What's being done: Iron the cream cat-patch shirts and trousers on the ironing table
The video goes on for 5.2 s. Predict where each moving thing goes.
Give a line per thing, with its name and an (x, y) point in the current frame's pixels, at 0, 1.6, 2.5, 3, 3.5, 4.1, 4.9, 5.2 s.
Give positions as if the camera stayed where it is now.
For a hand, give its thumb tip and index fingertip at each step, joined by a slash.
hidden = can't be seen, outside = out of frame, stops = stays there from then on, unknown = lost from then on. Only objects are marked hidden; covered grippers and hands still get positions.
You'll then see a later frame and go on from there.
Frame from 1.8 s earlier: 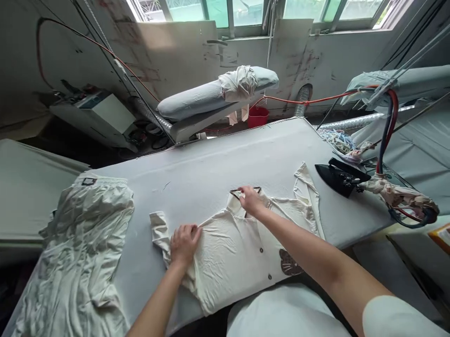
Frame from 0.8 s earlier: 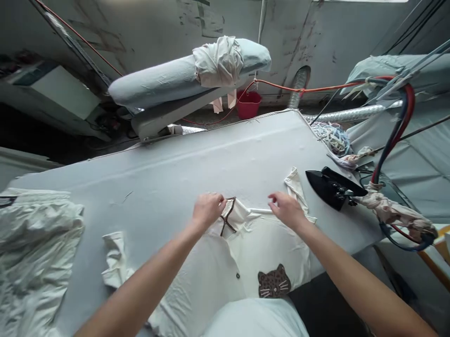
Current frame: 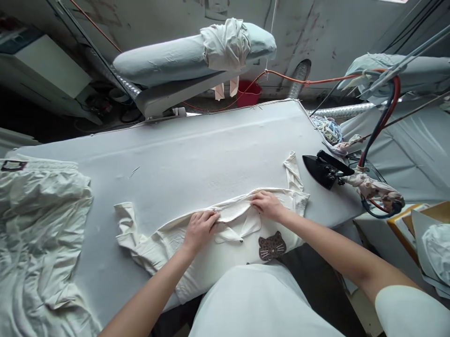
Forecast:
cream shirt with cat patch: (229, 243) (223, 240) (246, 232) (241, 237) (229, 239) (225, 234) (209, 235) (211, 240)
black steam iron: (325, 169) (325, 169) (325, 169) (299, 191) (268, 216) (252, 209) (234, 220) (220, 209)
right hand: (253, 203)/(250, 204) (253, 220)/(250, 220) (291, 185)/(293, 188) unknown

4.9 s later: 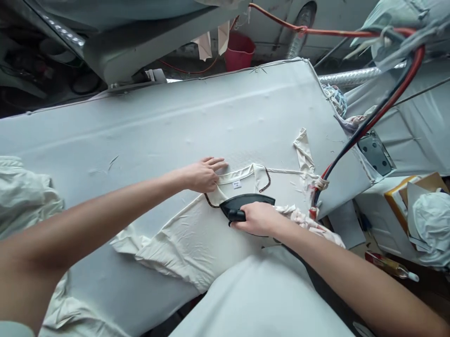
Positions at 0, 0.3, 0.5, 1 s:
cream shirt with cat patch: (221, 229) (224, 234) (228, 225) (233, 226)
black steam iron: (246, 210) (230, 200) (218, 196) (284, 192)
left hand: (213, 187)/(214, 188) (200, 184)/(197, 186) (167, 231)/(159, 246) (248, 168)/(250, 164)
right hand: (233, 224)/(245, 221) (213, 200)/(224, 202) (193, 206)/(206, 201) (266, 192)/(277, 197)

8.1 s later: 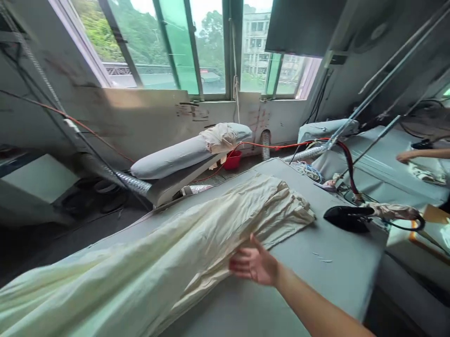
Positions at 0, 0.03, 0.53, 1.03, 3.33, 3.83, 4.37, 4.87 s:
black steam iron: (348, 218) (348, 218) (348, 218) (348, 218) (348, 218) (348, 218) (352, 230) (306, 278)
cream trousers: (140, 274) (140, 274) (220, 303) outside outside outside outside outside
right hand: (251, 238)/(240, 253) (253, 221)/(241, 233) (327, 218)/(323, 219) (325, 267)/(323, 266) (414, 230)/(402, 229) (351, 247)/(344, 240) (348, 236)/(343, 231) (304, 294)/(308, 286)

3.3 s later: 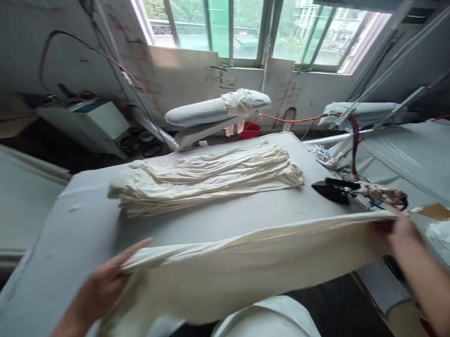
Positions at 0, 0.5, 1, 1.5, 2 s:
black steam iron: (335, 190) (335, 190) (330, 200) (272, 215) (184, 230)
cream trousers: (246, 267) (225, 241) (243, 240) (231, 254) (195, 270)
right hand: (366, 190)/(360, 192) (317, 205)/(315, 201) (320, 199)/(319, 197) (263, 216)/(269, 215) (158, 239)/(172, 233)

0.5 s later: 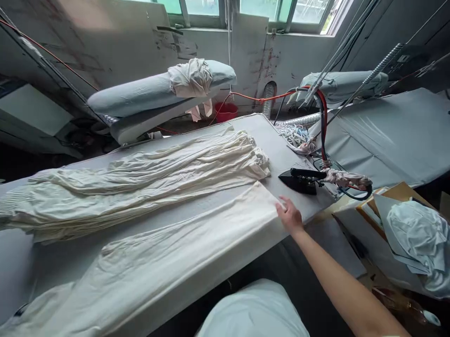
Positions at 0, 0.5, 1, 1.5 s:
black steam iron: (300, 181) (296, 194) (229, 221) (118, 255)
cream trousers: (162, 267) (192, 256) (179, 273) (127, 306)
right hand: (277, 205)/(278, 199) (283, 197)/(283, 193) (211, 229)/(220, 225) (64, 283)/(93, 266)

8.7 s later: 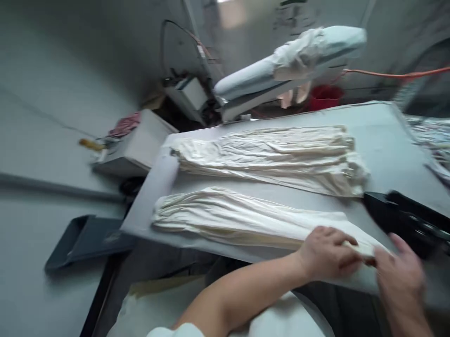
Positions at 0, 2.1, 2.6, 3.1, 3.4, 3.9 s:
black steam iron: (404, 223) (404, 223) (394, 224) (301, 212) (266, 217) (191, 195)
cream trousers: (257, 223) (207, 213) (213, 216) (230, 223) (225, 229) (200, 229)

